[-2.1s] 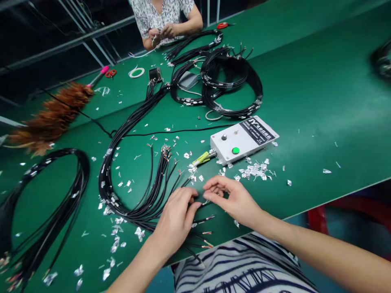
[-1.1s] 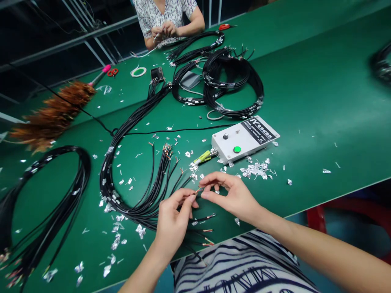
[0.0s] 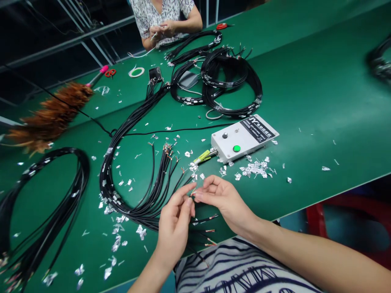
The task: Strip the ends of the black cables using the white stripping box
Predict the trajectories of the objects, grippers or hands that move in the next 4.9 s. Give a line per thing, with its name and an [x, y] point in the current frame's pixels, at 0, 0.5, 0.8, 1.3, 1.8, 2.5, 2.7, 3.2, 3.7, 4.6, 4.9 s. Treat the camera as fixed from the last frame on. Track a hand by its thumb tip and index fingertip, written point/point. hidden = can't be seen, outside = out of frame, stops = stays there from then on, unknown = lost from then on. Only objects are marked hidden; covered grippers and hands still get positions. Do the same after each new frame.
left hand: [192, 196]/[195, 187] [193, 197]/[198, 191] [187, 193]/[187, 196] [192, 198]/[190, 201] [193, 204]/[198, 206] [191, 201]/[191, 207] [192, 200]/[191, 194] [202, 202]/[199, 204] [188, 197]/[188, 203] [191, 204]/[189, 203] [207, 207]/[208, 206]
right hand: [195, 195]/[204, 188] [195, 196]/[203, 191] [195, 200]/[204, 193] [201, 195]/[201, 189] [198, 205]/[201, 193] [190, 209]/[201, 191] [194, 201]/[202, 189] [196, 204]/[206, 191] [198, 194]/[205, 184] [190, 208]/[197, 198] [196, 211]/[205, 196]

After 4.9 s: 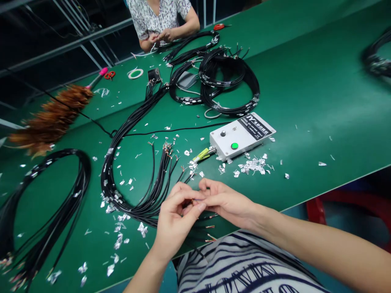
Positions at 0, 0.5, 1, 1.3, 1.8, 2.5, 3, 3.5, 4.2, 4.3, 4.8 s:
single black cable: [146, 217] [148, 217] [148, 215] [147, 214] [148, 215] [147, 209] [149, 206] [150, 204] [150, 205] [148, 206] [143, 210]
left hand: [205, 203]/[206, 201] [194, 191]/[196, 195] [197, 183]/[194, 190] [198, 184]/[196, 190] [196, 184]/[196, 191] [186, 168]/[184, 172] [190, 161]/[188, 165] [193, 159]/[191, 163] [190, 160]/[191, 164] [188, 162]/[188, 165] [173, 173]/[179, 172]
right hand: [195, 206]/[204, 192] [197, 189]/[208, 187] [193, 190]/[198, 189] [206, 181]/[209, 184] [206, 178]/[211, 185] [207, 151]/[201, 152] [206, 148]/[206, 155] [206, 149]/[206, 156] [245, 154]/[237, 158] [245, 154]/[236, 158] [212, 214]/[209, 213]

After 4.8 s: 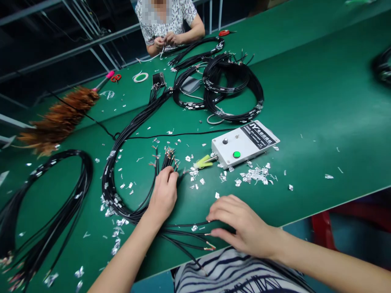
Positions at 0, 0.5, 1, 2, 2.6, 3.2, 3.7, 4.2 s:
single black cable: [168, 226] [153, 227] [151, 227] [159, 224] [166, 222] [168, 221] [168, 220] [165, 222]
left hand: [174, 178]/[180, 178] [203, 209]/[204, 200] [193, 199]/[197, 203] [200, 222]/[202, 229] [209, 225]/[204, 225] [209, 224]/[204, 224] [210, 224]/[205, 222] [208, 223]/[201, 223]
right hand: [212, 224]/[209, 223] [204, 199]/[205, 194] [202, 205]/[199, 203] [176, 157]/[162, 158] [165, 199]/[151, 193] [166, 194]/[152, 192] [152, 216]/[142, 208] [152, 215]/[143, 207]

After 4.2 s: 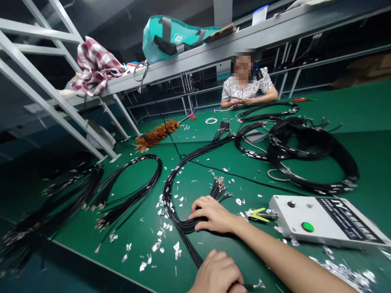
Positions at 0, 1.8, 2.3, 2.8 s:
right hand: [193, 233]/[188, 221] [162, 212]/[158, 202] [160, 211]/[160, 192] [163, 219]/[158, 207]

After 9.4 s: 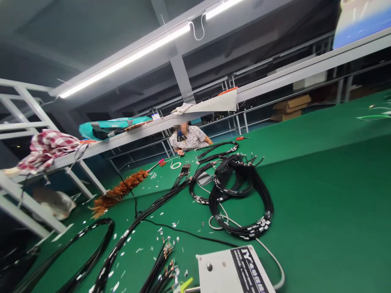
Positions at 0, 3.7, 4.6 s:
long bundle of black cables: [125, 236] [60, 232] [70, 278]

